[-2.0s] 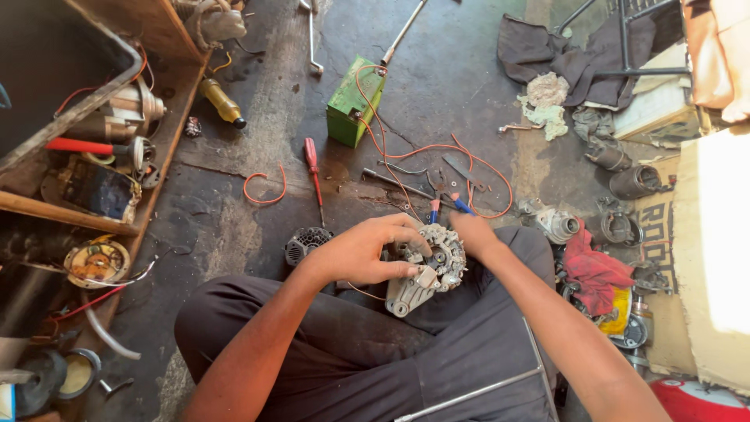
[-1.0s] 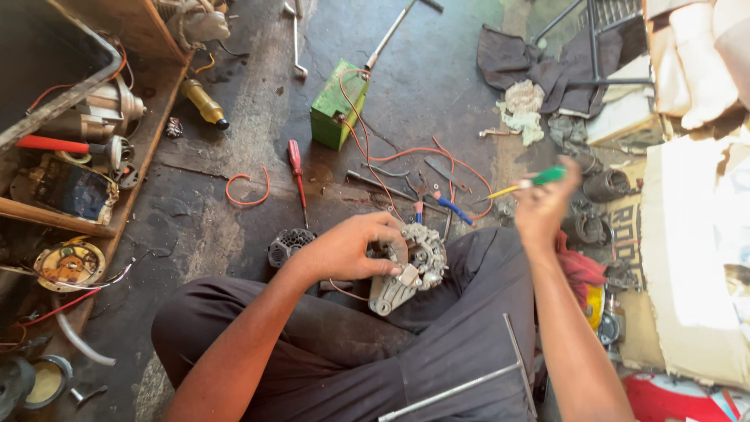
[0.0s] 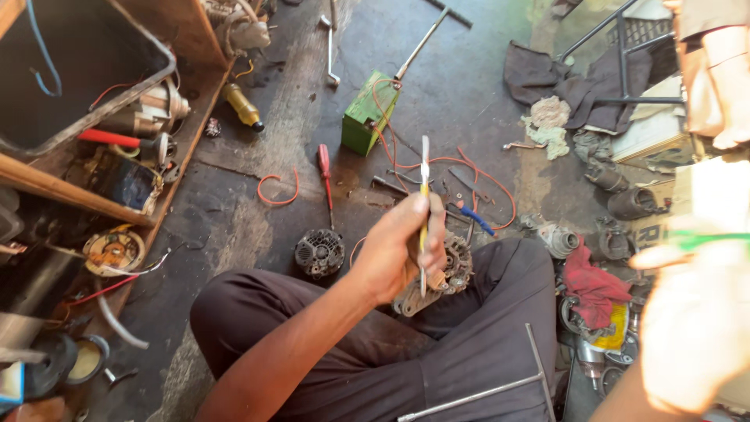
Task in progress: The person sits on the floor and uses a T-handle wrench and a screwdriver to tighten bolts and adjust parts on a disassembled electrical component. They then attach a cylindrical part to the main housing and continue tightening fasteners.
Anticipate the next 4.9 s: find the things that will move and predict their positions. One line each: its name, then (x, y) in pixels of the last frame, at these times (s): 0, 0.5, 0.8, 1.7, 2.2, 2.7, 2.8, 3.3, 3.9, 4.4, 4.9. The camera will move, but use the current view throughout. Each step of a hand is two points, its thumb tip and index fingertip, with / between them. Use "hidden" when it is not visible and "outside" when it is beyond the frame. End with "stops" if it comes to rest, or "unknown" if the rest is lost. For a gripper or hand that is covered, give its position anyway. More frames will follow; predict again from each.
green-handled screwdriver with yellow shaft: (701, 240) (560, 259) (544, 260) (547, 264) (505, 269) (476, 259) (478, 253) (440, 249) (429, 254) (456, 265) (470, 270)
silver alternator housing: (441, 270) (441, 270) (441, 270) (441, 270) (443, 265) (459, 258) (464, 256) (441, 235) (443, 248) (466, 255) (460, 246)
left hand: (422, 210)/(438, 224) (468, 264)/(477, 250) (469, 270)/(478, 252) (423, 253)/(440, 235) (430, 279)/(440, 265) (442, 272)/(445, 255) (435, 268)/(440, 252) (436, 251)/(439, 242) (427, 265)/(429, 255) (427, 274)/(439, 262) (447, 276)/(443, 258)
right hand: (705, 254)/(694, 252) (572, 262)/(637, 244) (544, 266)/(602, 246) (551, 274)/(616, 241) (507, 280)/(544, 245) (484, 260)/(506, 229) (502, 266)/(525, 232) (686, 302)/(728, 229) outside (607, 310)/(640, 238) (475, 286)/(482, 243)

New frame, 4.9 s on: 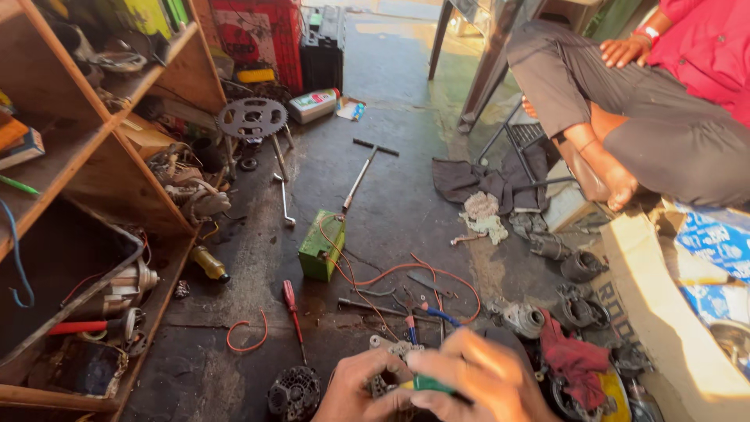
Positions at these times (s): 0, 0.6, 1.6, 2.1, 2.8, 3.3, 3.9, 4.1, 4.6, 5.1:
green-handled screwdriver with yellow shaft: (427, 383) (433, 384) (425, 369) (425, 369) (422, 382) (417, 383) (423, 393) (425, 387) (404, 392) (425, 382)
silver alternator housing: (394, 368) (402, 376) (404, 386) (405, 383) (398, 389) (395, 387) (392, 380) (397, 378) (395, 396) (403, 391)
left hand: (413, 395)/(405, 375) (407, 397)/(417, 379) (401, 394)/(402, 378) (402, 395)/(407, 376) (404, 399)/(405, 384) (403, 405)/(410, 385) (407, 413)/(417, 388) (416, 408)/(414, 385) outside/(410, 368) outside/(411, 365)
right hand: (430, 401)/(422, 357) (464, 420)/(457, 357) (662, 293)/(732, 230) (492, 376)/(493, 322) (437, 388)/(433, 358) (432, 397)/(427, 358) (421, 397)/(419, 358) (443, 403)/(432, 357) (421, 404)/(413, 376) (431, 381)/(443, 356)

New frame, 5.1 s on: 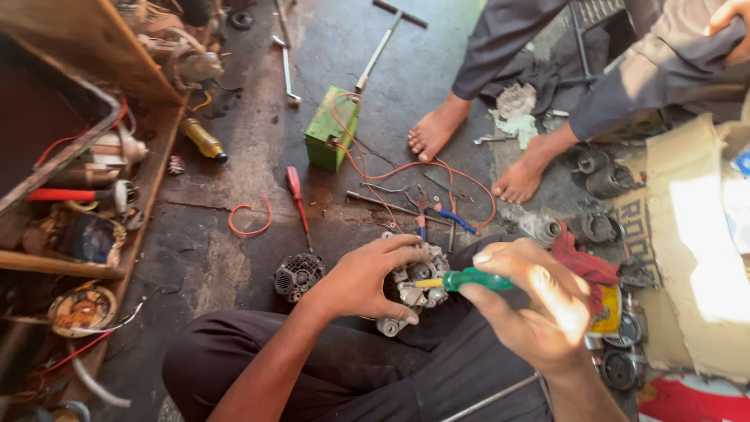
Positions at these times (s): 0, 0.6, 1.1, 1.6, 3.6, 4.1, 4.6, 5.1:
green-handled screwdriver with yellow shaft: (457, 280) (426, 279) (417, 289) hidden (476, 286) (486, 291) (458, 288) (427, 284)
silver alternator housing: (414, 282) (415, 266) (400, 284) (395, 290) (404, 280) (404, 280) (404, 280) (408, 286)
left hand: (409, 320)/(425, 259) (406, 299)/(408, 270) (410, 310)/(411, 270) (410, 310)/(415, 263) unknown
right hand: (464, 279)/(483, 255) (505, 269)/(488, 267) (491, 303)/(488, 307) (458, 300)/(456, 314) (526, 281)/(472, 295) (542, 288)/(482, 300) (509, 322)/(473, 334) (486, 273)/(494, 301)

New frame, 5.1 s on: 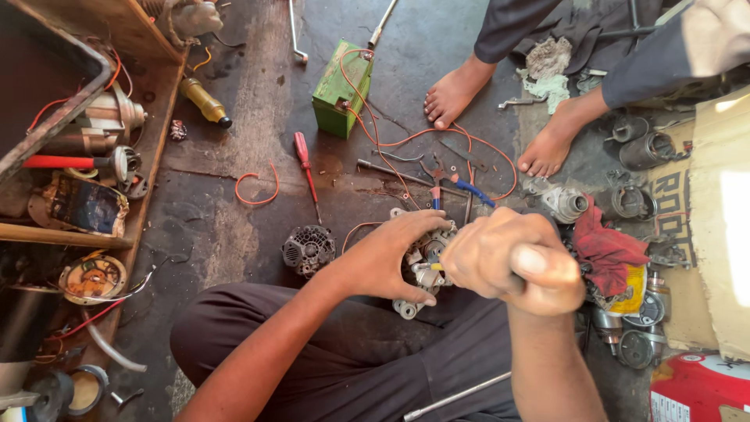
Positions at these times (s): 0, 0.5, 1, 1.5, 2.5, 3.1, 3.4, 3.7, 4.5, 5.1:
green-handled screwdriver with yellow shaft: (451, 266) (470, 276) (495, 287) (478, 285) (520, 299) (491, 286) (518, 313) (515, 290) (491, 288) (507, 303)
silver alternator housing: (424, 260) (429, 263) (424, 258) (429, 261) (430, 255) (433, 257) (430, 252) (429, 247) stops
left hand: (427, 303)/(442, 224) (432, 283)/(434, 240) (445, 286)/(435, 212) (449, 288)/(433, 219) (445, 306)/(450, 276) (448, 306)/(452, 273) (458, 302)/(454, 273) (451, 293)/(461, 278) (456, 291)/(452, 275) (454, 307)/(463, 272)
right hand: (521, 259)/(524, 286) (550, 269)/(519, 309) (511, 304)/(497, 311) (536, 307)/(518, 313) (639, 314)/(555, 326) (530, 312)/(513, 272) (470, 282)/(498, 282) (476, 294)/(472, 280) (471, 293)/(466, 278) (477, 301)/(487, 285)

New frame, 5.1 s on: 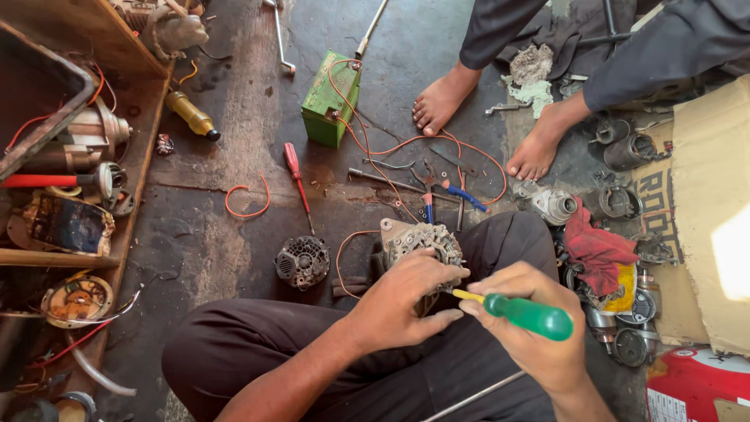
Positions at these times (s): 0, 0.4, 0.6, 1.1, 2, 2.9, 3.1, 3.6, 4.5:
green-handled screwdriver with yellow shaft: (504, 307) (518, 286) (508, 289) (513, 290) (503, 317) (490, 312) (494, 298) (487, 299) (487, 301)
silver alternator housing: (420, 253) (421, 252) (421, 251) (423, 253) (425, 260) (427, 267) stops
left hand: (451, 314)/(459, 278) (450, 299)/(458, 284) (448, 304)/(460, 281) (450, 301)/(462, 282) (453, 308)/(464, 252) (447, 299)/(461, 240) (450, 298)/(459, 240) stops
right hand: (474, 306)/(483, 289) (489, 305)/(478, 283) (487, 300)/(477, 280) (489, 307)/(480, 276) (581, 394)/(577, 389) (576, 373)/(556, 360) (573, 300)/(535, 333) (556, 330)/(546, 335) (564, 306)/(555, 324)

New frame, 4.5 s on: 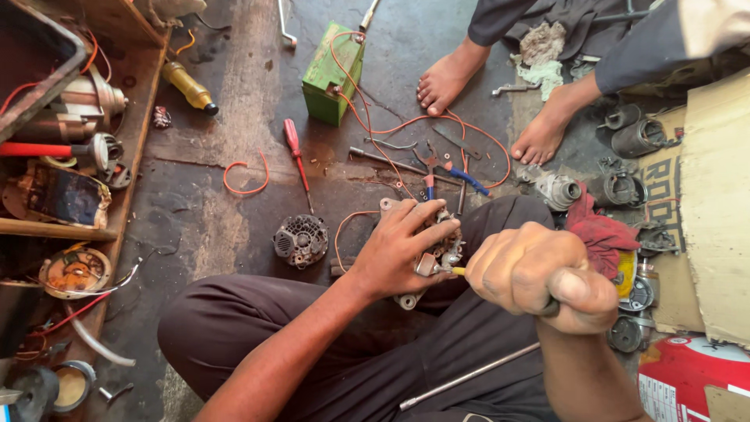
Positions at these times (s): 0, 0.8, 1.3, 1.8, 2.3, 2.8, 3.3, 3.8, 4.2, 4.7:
green-handled screwdriver with yellow shaft: (486, 281) (507, 270) (503, 286) (512, 290) (512, 285) (503, 289) (529, 262) (450, 153) (444, 197) hidden
black round vented alternator cover: (301, 240) (301, 240) (301, 240) (301, 240) (301, 240) (301, 240) (301, 240) (294, 233) (329, 199) (506, 293)
left hand: (447, 277)/(456, 222) (447, 275)/(452, 220) (446, 284)/(447, 235) (445, 281)/(438, 239) (442, 279)/(435, 230) (444, 284)/(437, 240) (436, 286)/(426, 218) (318, 235)/(291, 193) (353, 228)/(306, 156) (474, 333)/(526, 238)
right hand: (566, 287)/(555, 307) (560, 293)/(531, 304) (594, 318)/(573, 315) (597, 301)/(560, 325) (577, 326)/(547, 332) (578, 339)/(569, 332) (615, 280)/(551, 260) (423, 144)/(436, 132) (465, 190)/(466, 167) (501, 338)/(522, 237)

